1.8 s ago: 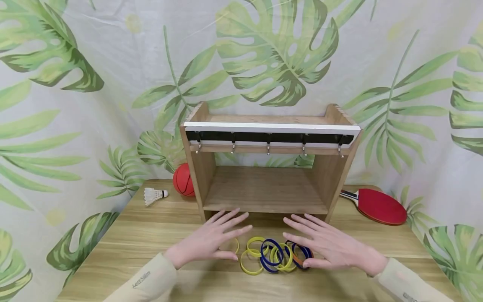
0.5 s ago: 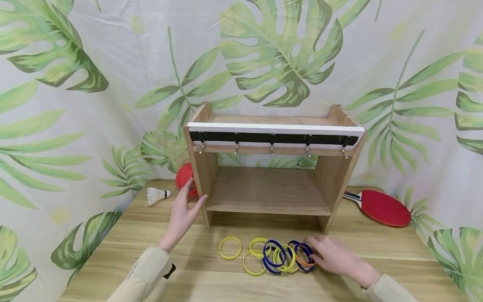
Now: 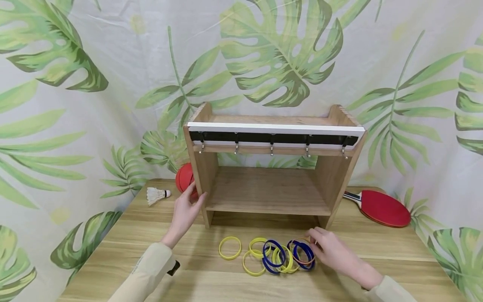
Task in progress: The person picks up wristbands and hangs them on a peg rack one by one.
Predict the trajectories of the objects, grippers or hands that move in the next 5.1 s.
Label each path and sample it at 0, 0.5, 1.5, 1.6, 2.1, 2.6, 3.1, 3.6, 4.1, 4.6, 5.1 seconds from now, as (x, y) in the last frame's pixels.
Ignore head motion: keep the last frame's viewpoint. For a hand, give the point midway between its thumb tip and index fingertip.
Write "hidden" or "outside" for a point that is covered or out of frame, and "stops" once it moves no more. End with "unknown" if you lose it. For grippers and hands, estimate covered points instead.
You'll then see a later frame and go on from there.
orange wristband: (304, 256) (302, 246) (238, 198) (231, 191) (208, 163) (207, 160) (203, 162) stops
blue wristband: (304, 256) (304, 256) (304, 256) (304, 256) (304, 256) (304, 256) (304, 256) (304, 256) (304, 256) (304, 255) (303, 245)
right hand: (298, 239) (294, 235) (229, 189) (220, 180) (197, 150) (194, 151) (195, 152) (238, 197) (288, 234) (295, 242) (291, 233)

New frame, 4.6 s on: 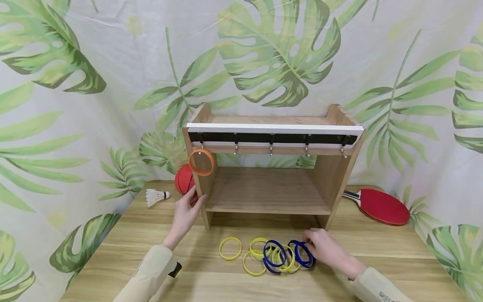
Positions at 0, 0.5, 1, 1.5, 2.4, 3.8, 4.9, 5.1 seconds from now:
blue wristband: (305, 255) (303, 245) (272, 228) (240, 171) (233, 163) stops
blue wristband: (275, 253) (275, 253) (275, 253) (275, 253) (275, 253) (275, 252) (275, 168) (274, 164)
right hand: (296, 242) (291, 233) (267, 214) (236, 160) (238, 166) (267, 240) (268, 158) (266, 153)

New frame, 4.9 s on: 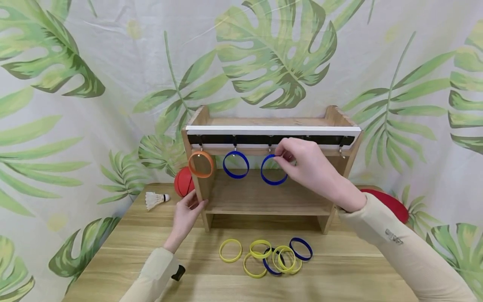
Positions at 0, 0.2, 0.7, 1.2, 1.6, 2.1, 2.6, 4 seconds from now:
blue wristband: (300, 248) (300, 248) (300, 248) (300, 248) (300, 248) (300, 248) (302, 246) (303, 165)
right hand: (267, 159) (264, 155) (265, 156) (280, 190) (295, 232) (299, 245) (300, 237) (299, 155)

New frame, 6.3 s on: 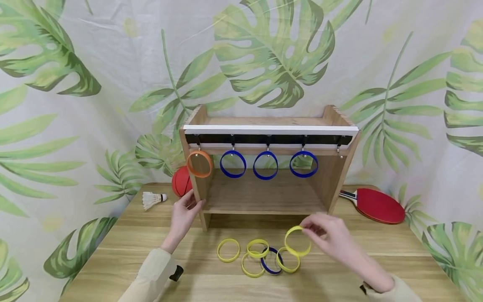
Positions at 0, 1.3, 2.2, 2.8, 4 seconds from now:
yellow wristband: (297, 241) (336, 166) stops
yellow wristband: (288, 260) (288, 260) (288, 260) (288, 260) (230, 194)
right hand: (292, 228) (337, 159) (287, 241) (286, 251) (225, 182)

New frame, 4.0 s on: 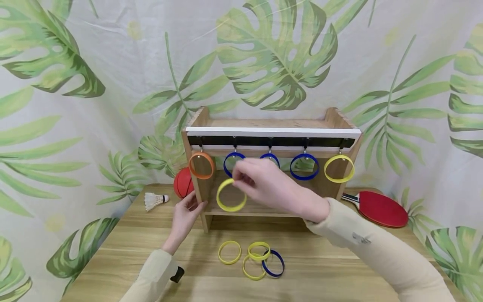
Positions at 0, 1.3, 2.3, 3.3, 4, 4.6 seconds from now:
yellow wristband: (232, 195) (199, 167) stops
yellow wristband: (259, 251) (259, 251) (258, 251) (253, 250) (235, 174) (236, 166)
right hand: (227, 184) (194, 157) (258, 245) (246, 237) (228, 165) (229, 155)

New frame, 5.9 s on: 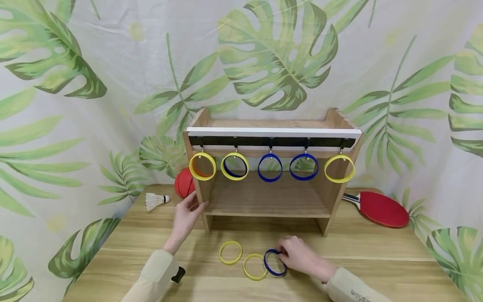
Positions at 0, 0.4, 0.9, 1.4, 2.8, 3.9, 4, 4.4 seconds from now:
blue wristband: (275, 263) (275, 262) (273, 236) (273, 175) (271, 168) stops
yellow wristband: (255, 267) (255, 267) (255, 267) (255, 267) (255, 267) (269, 251) (275, 243) (298, 198)
right hand: (271, 252) (270, 248) (267, 224) (268, 165) (255, 247) (262, 237) (266, 229) (292, 186)

